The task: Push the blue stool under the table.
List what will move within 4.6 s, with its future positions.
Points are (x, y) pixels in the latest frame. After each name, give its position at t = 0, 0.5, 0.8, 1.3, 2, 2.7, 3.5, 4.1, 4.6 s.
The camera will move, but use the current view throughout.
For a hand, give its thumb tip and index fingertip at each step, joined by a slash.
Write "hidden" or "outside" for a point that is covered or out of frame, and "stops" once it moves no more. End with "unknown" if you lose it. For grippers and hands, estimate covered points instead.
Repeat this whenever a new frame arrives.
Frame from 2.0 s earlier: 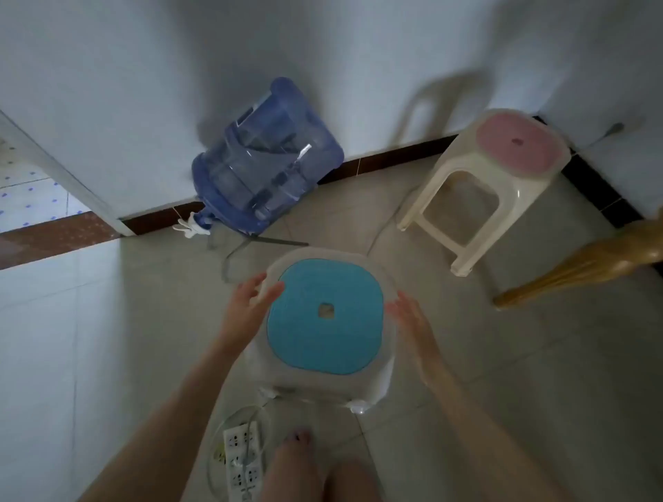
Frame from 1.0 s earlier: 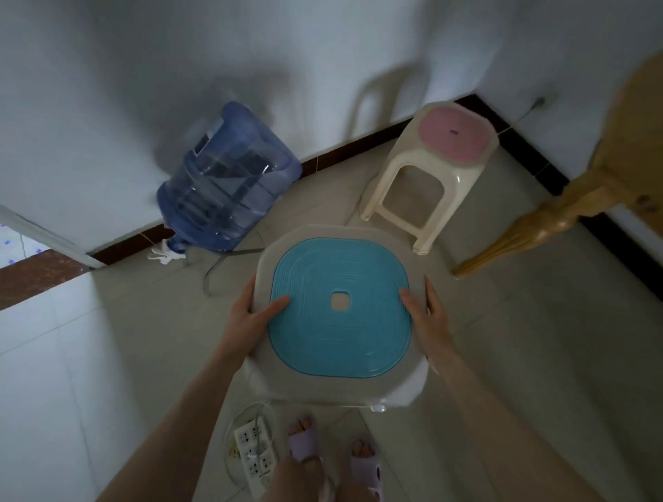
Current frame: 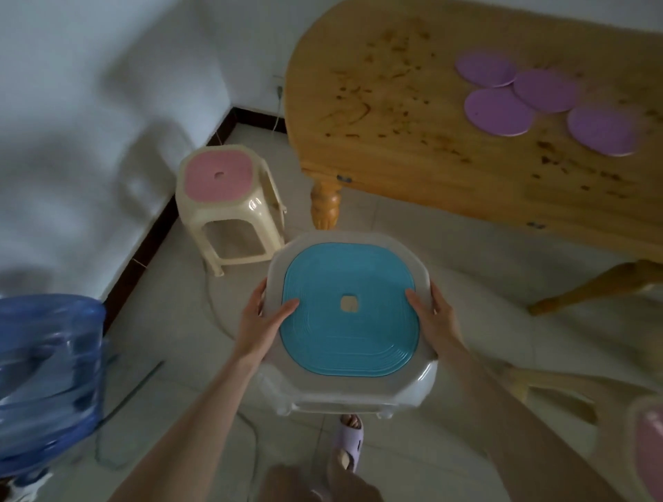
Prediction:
grey plastic stool with blue seat: (349, 312) (386, 283) (399, 273) (408, 260) (405, 262) (407, 260) (413, 239) stops
left hand: (299, 299)/(277, 274) (349, 264)/(336, 246) (369, 256)/(356, 240) (383, 245)/(371, 233) (380, 250)/(373, 238) (386, 275)/(367, 259) (394, 246)/(376, 234) stops
right hand: (407, 288)/(421, 272) (432, 271)/(442, 262) (439, 261)/(446, 256) (442, 251)/(448, 246) (439, 254)/(444, 252) (428, 281)/(439, 280) (435, 251)/(443, 255) (430, 253)/(442, 253) (429, 251)/(441, 251)

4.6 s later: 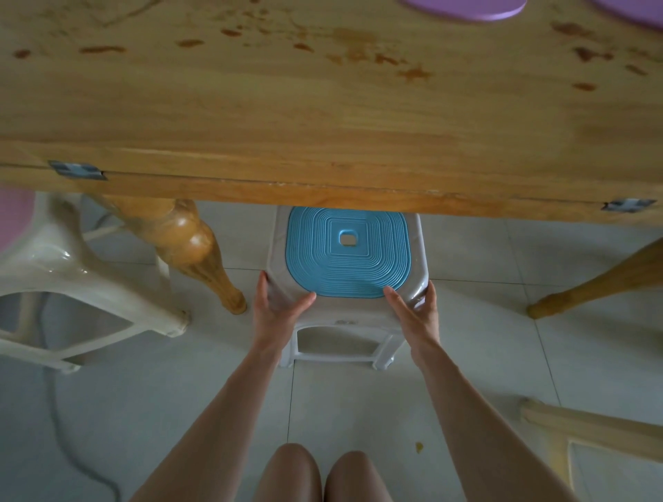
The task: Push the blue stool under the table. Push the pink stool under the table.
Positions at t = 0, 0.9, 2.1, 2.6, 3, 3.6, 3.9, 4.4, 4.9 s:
grey plastic stool with blue seat: (347, 261) (349, 259) (241, 229) stops
cream plastic stool with pink seat: (47, 257) (47, 257) (47, 257) (47, 257) (47, 257) (47, 257) (47, 257) (47, 257) (37, 245)

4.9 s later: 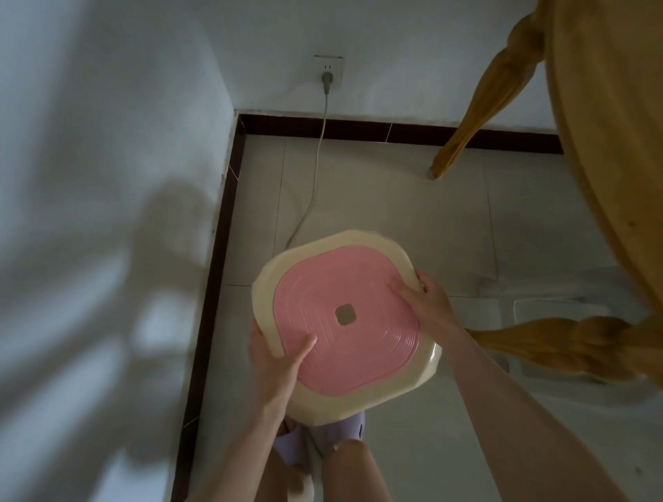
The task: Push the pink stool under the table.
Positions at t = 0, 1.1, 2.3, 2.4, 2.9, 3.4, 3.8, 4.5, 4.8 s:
cream plastic stool with pink seat: (346, 318) (375, 161) (442, 180) (450, 180) (466, 169) (468, 162) (480, 152) (495, 136) (496, 131)
left hand: (322, 332)/(273, 305) (347, 107)/(319, 70) (435, 149)/(450, 120) (444, 151)/(458, 125) (464, 143)/(475, 119) (447, 146)/(443, 127) (457, 145)/(457, 124) (472, 143)/(473, 113) (471, 143)/(473, 113)
right hand: (389, 276)/(398, 269) (458, 135)/(469, 152) (479, 208)/(484, 219) (486, 212)/(489, 222) (500, 212)/(502, 224) (464, 205)/(471, 242) (478, 201)/(485, 233) (501, 198)/(505, 229) (501, 195)/(507, 225)

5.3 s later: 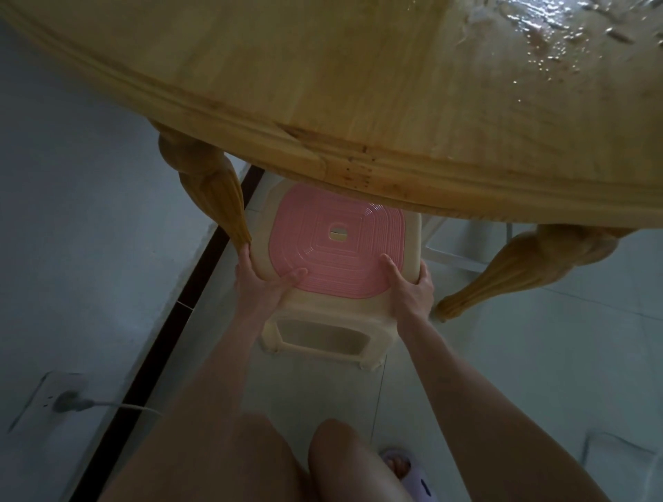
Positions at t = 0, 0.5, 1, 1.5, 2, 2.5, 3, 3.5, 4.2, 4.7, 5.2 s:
cream plastic stool with pink seat: (336, 252) (333, 251) (361, 270) (361, 270) (361, 270) hidden hidden hidden hidden hidden hidden
left hand: (308, 268)/(249, 238) (306, 263)/(247, 234) (315, 269)/(249, 240) (404, 349)/(245, 263) unknown
right hand: (383, 253)/(403, 254) (379, 251)/(401, 253) (389, 259)/(428, 256) (506, 308)/(515, 287) unknown

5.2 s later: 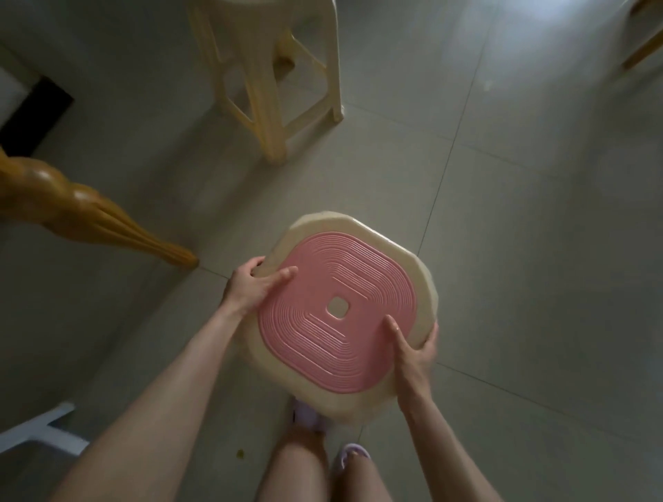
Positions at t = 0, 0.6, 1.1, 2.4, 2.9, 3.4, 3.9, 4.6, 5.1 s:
cream plastic stool with pink seat: (338, 309) (244, 304) (162, 391) (138, 351) (144, 347) (137, 348) (127, 336) (112, 336) (114, 335)
left hand: (297, 267)/(273, 260) outside outside outside outside (38, 476)/outside (50, 462)/(22, 497) outside outside
right hand: (381, 316)/(424, 306) (262, 256)/(307, 178) (71, 407)/(103, 292) (55, 349)/(49, 315) (58, 355)/(67, 300) (78, 413)/(125, 332) (68, 403)/(100, 341) outside/(66, 323) outside/(59, 322)

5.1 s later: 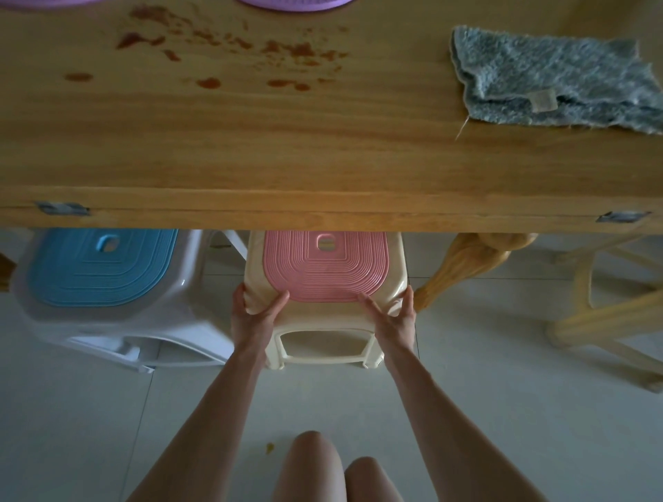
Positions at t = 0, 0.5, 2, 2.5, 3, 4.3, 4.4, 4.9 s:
cream plastic stool with pink seat: (326, 274) (327, 273) (338, 298) stops
cream plastic stool with pink seat: (616, 316) (616, 316) (616, 316) (616, 316) (616, 316) (616, 308) (622, 303) (600, 254)

